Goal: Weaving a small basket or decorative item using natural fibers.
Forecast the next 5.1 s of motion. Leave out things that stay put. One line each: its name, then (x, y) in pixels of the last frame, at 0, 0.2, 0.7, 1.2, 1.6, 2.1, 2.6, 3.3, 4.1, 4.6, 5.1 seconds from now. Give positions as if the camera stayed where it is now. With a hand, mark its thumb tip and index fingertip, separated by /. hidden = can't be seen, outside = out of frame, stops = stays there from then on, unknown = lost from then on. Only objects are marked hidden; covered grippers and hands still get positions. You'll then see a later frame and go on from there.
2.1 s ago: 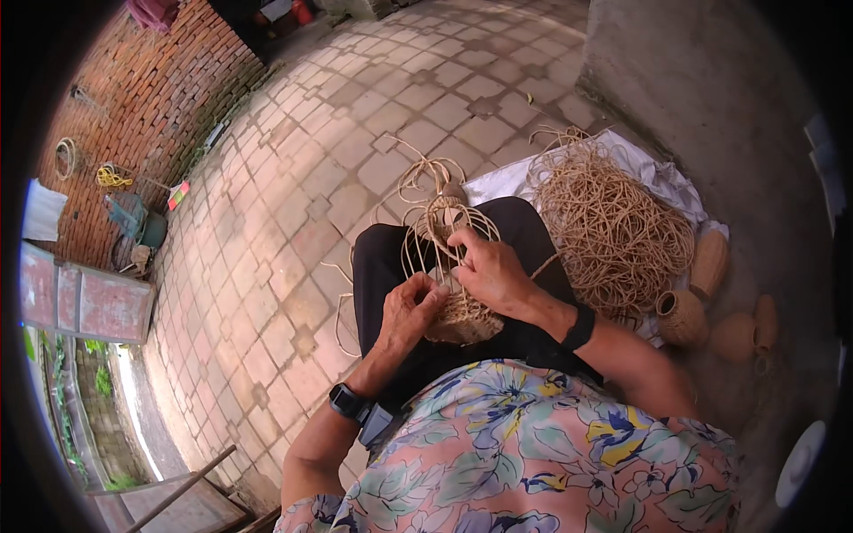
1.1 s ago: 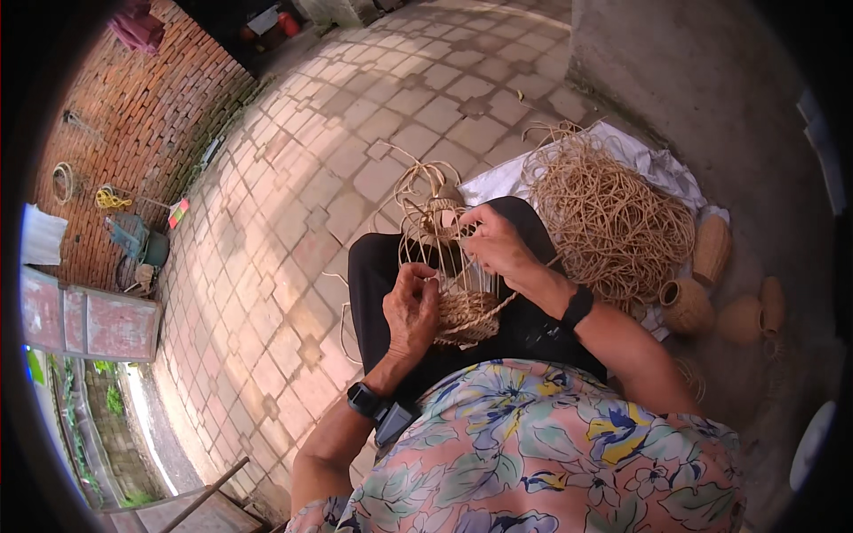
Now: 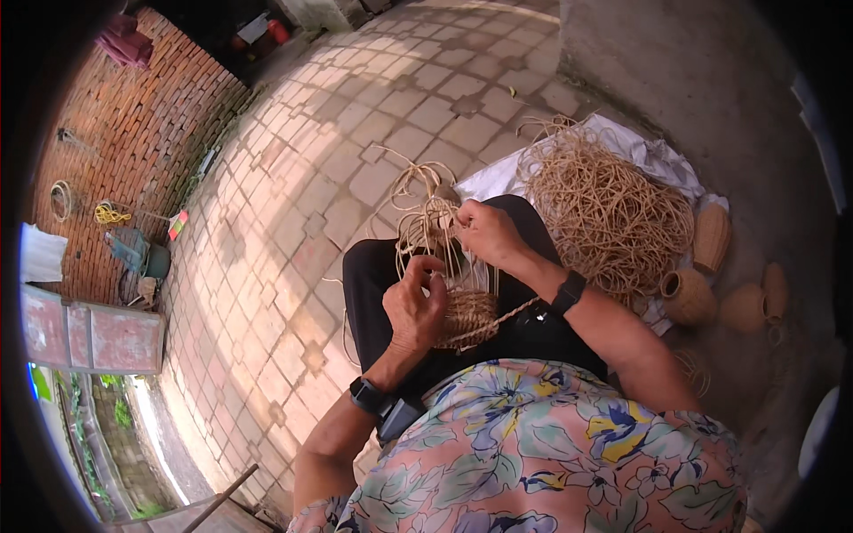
twisted fiber weaving strand: (453, 224) (461, 249) (547, 264) (498, 266) (489, 246) (453, 231) (500, 241) (475, 266) (490, 284) (505, 267) (538, 254)
left hand: (438, 278)/(441, 268) (416, 289)/(415, 280) (412, 285)/(408, 274) (447, 277)/(451, 270) (440, 290)/(432, 296) (435, 280)/(421, 274) (452, 278)/(459, 270) (424, 284)/(423, 275) (455, 290)/(465, 262) (425, 292)/(430, 281) (431, 297)/(436, 286)
right hand: (465, 233)/(467, 226) (476, 249)/(467, 239) (665, 216)/(664, 222) (504, 259)/(493, 277) (493, 224)/(486, 238) (451, 254)/(454, 247) (503, 227)/(503, 234) (490, 266)/(479, 255) (501, 292)/(502, 278) (539, 247)/(536, 249) (466, 298)/(463, 286)

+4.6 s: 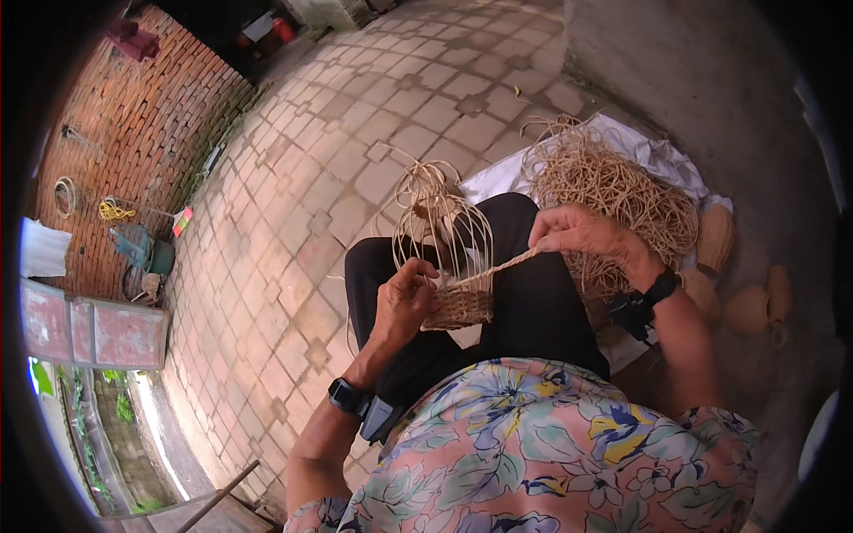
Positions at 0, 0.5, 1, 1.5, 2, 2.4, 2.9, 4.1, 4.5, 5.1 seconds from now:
partly woven basket with upright spokes: (457, 290) (456, 301) (456, 297) (468, 299) (465, 306) (461, 298) (471, 298) (481, 301) (468, 298) (459, 298)
twisted fiber weaving strand: (509, 264) (542, 251) (492, 253) (500, 265) (480, 170) (508, 255) (466, 200) (495, 233) (454, 228) (553, 274)
left hand: (428, 288)/(433, 277) (435, 292)/(439, 282) (424, 290)/(424, 285) (453, 292)/(451, 284) (444, 293)/(439, 279) (430, 271)/(429, 257) (445, 280)/(446, 266) (461, 278)/(468, 259) (434, 280)/(433, 266) (421, 283)/(415, 271)
right hand: (542, 244)/(540, 246) (470, 294)/(467, 282) (512, 256)/(489, 259) (511, 244)/(504, 258) (441, 254)/(443, 250) (525, 271)/(525, 273) (470, 222)/(473, 224) (497, 217)/(496, 223) (469, 232)/(467, 220) (670, 223)/(669, 229)

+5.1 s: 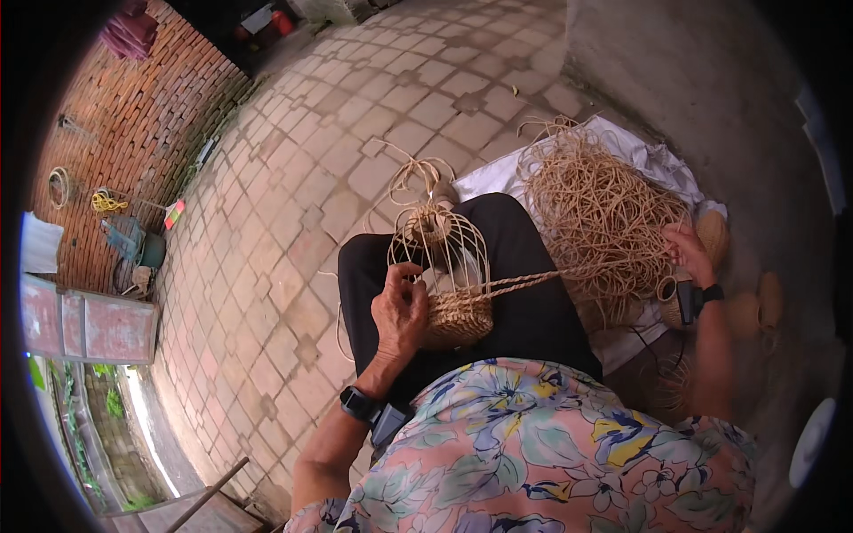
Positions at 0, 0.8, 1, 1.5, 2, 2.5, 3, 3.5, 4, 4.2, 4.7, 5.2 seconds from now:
partly woven basket with upright spokes: (453, 298) (456, 299) (456, 300) (456, 304) (470, 298) (455, 299) (456, 298) (474, 302) (459, 299) (459, 300) (475, 299) (459, 295)
twisted fiber weaving strand: (546, 274) (481, 241) (477, 246) (441, 253) (473, 231) (453, 249) (526, 262) (489, 238) (443, 226) (482, 242) (483, 198) (439, 230)
left hand: (415, 283)/(409, 270) (429, 287)/(424, 290) (436, 289)/(426, 297) (435, 291)/(424, 294) (449, 276)/(451, 264) (419, 283)/(413, 276) (416, 283)/(413, 271) (469, 282)/(462, 283) (438, 282)/(437, 275) (436, 293)/(435, 288) (468, 277)/(465, 275) (448, 295)/(435, 275)
right hand: (665, 226)/(663, 231) (505, 242)/(483, 255) (485, 229)/(473, 238) (453, 259)/(452, 248) (482, 229)/(484, 233) (469, 253)/(464, 236) (581, 213)/(561, 225) (496, 222)/(497, 223) (451, 230)/(446, 210) (491, 258)/(479, 253) (477, 210)/(475, 215) (449, 227)/(442, 218)

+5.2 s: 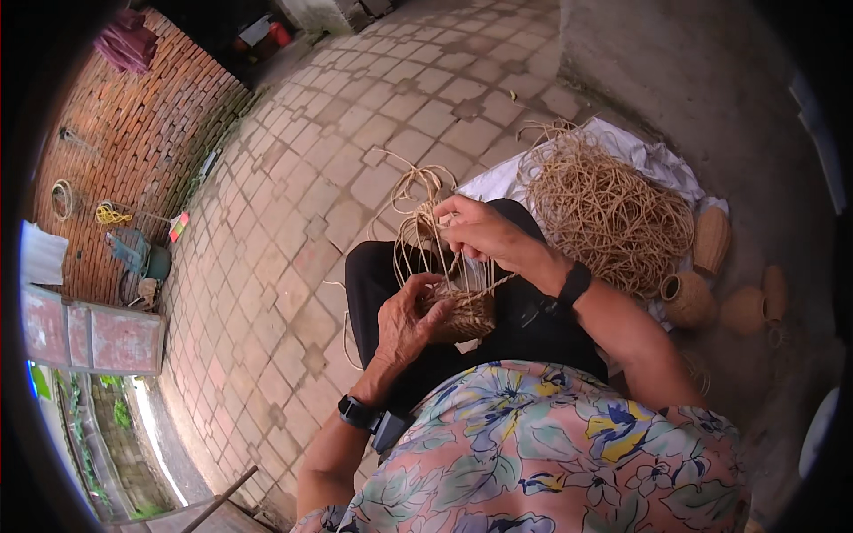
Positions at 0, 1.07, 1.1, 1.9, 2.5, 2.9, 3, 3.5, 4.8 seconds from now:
twisted fiber weaving strand: (441, 237) (444, 237) (447, 241) (510, 265) (439, 237) (495, 250) (514, 250) (445, 345) (518, 254)
left hand: (451, 301)/(438, 282) (430, 281)/(426, 274) (430, 283)/(425, 277) (413, 286)/(410, 275) (430, 283)/(429, 273) (417, 281)/(415, 271) (417, 277)/(417, 265) (424, 262)/(431, 255) (442, 301)/(441, 286)
right hand: (451, 234)/(444, 225) (456, 243)/(456, 227) (457, 247)/(457, 227) (524, 246)/(519, 259) (459, 245)/(457, 236) (515, 253)/(510, 258) (533, 231)/(530, 238) (481, 349)/(482, 350) (499, 263)/(499, 279)

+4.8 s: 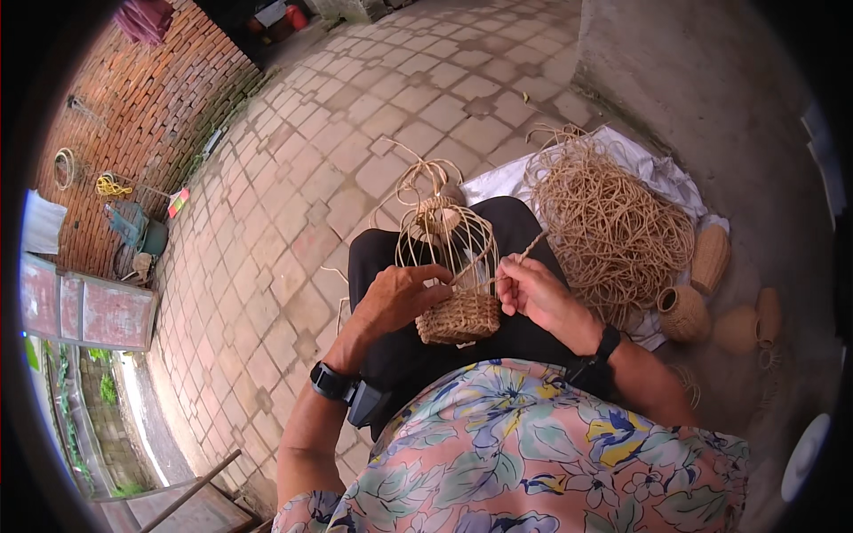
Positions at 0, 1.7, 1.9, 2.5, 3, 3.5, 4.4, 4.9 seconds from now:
partly woven basket with upright spokes: (457, 298) (468, 298) (464, 296) (480, 303) (467, 299) (461, 297) (464, 298) (466, 304)
twisted fiber weaving strand: (525, 252) (463, 214) (454, 223) (521, 235) (451, 228) (534, 230) (506, 271) (467, 185)
left hand: (446, 293)/(446, 278) (446, 278)/(449, 267) (437, 279)/(436, 268) (464, 275)/(472, 260) (437, 276)/(437, 266) (423, 280)/(419, 273) (444, 278)/(439, 278) (452, 281)/(438, 291)
right hand: (505, 260)/(504, 275) (466, 228)/(470, 231) (467, 234)/(465, 226) (532, 241)/(532, 248) (460, 232)/(464, 226) (585, 228)/(582, 216) (521, 248)/(507, 265) (453, 248)/(451, 240)

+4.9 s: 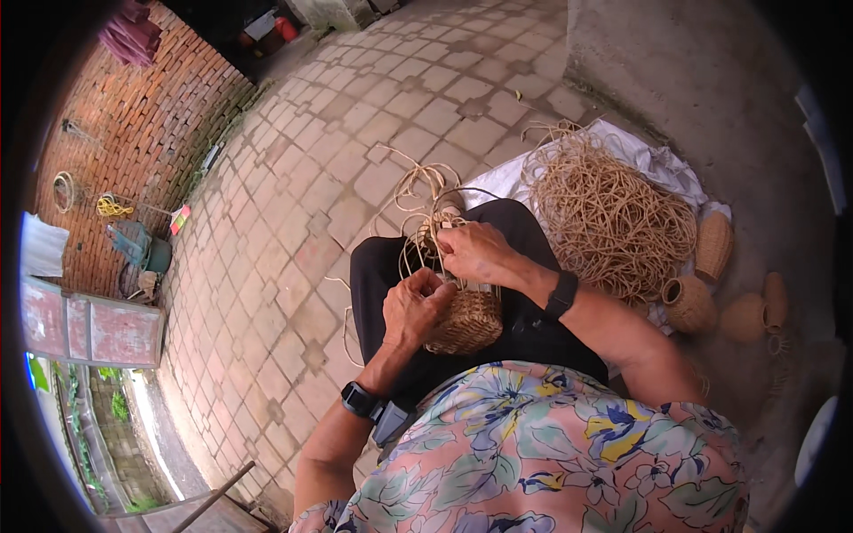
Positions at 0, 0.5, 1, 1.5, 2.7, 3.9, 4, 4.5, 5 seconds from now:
twisted fiber weaving strand: (460, 191) (519, 234) (445, 233) (524, 245) (470, 254) (461, 259) (479, 259) (518, 252) (475, 234)
left hand: (450, 288)/(437, 298) (457, 275)/(458, 263) (437, 280)/(438, 271) (417, 288)/(414, 285) (437, 284)/(436, 277) (421, 278)/(420, 274) (423, 278)/(420, 273) (453, 273)/(454, 263) (437, 283)/(428, 292)
right hand: (449, 254)/(448, 247) (530, 259)/(530, 263) (456, 234)/(457, 228) (563, 250)/(561, 244) (474, 249)/(464, 235) (490, 261)/(472, 251) (508, 261)/(490, 255) (555, 224)/(535, 229) (484, 221)/(478, 225)

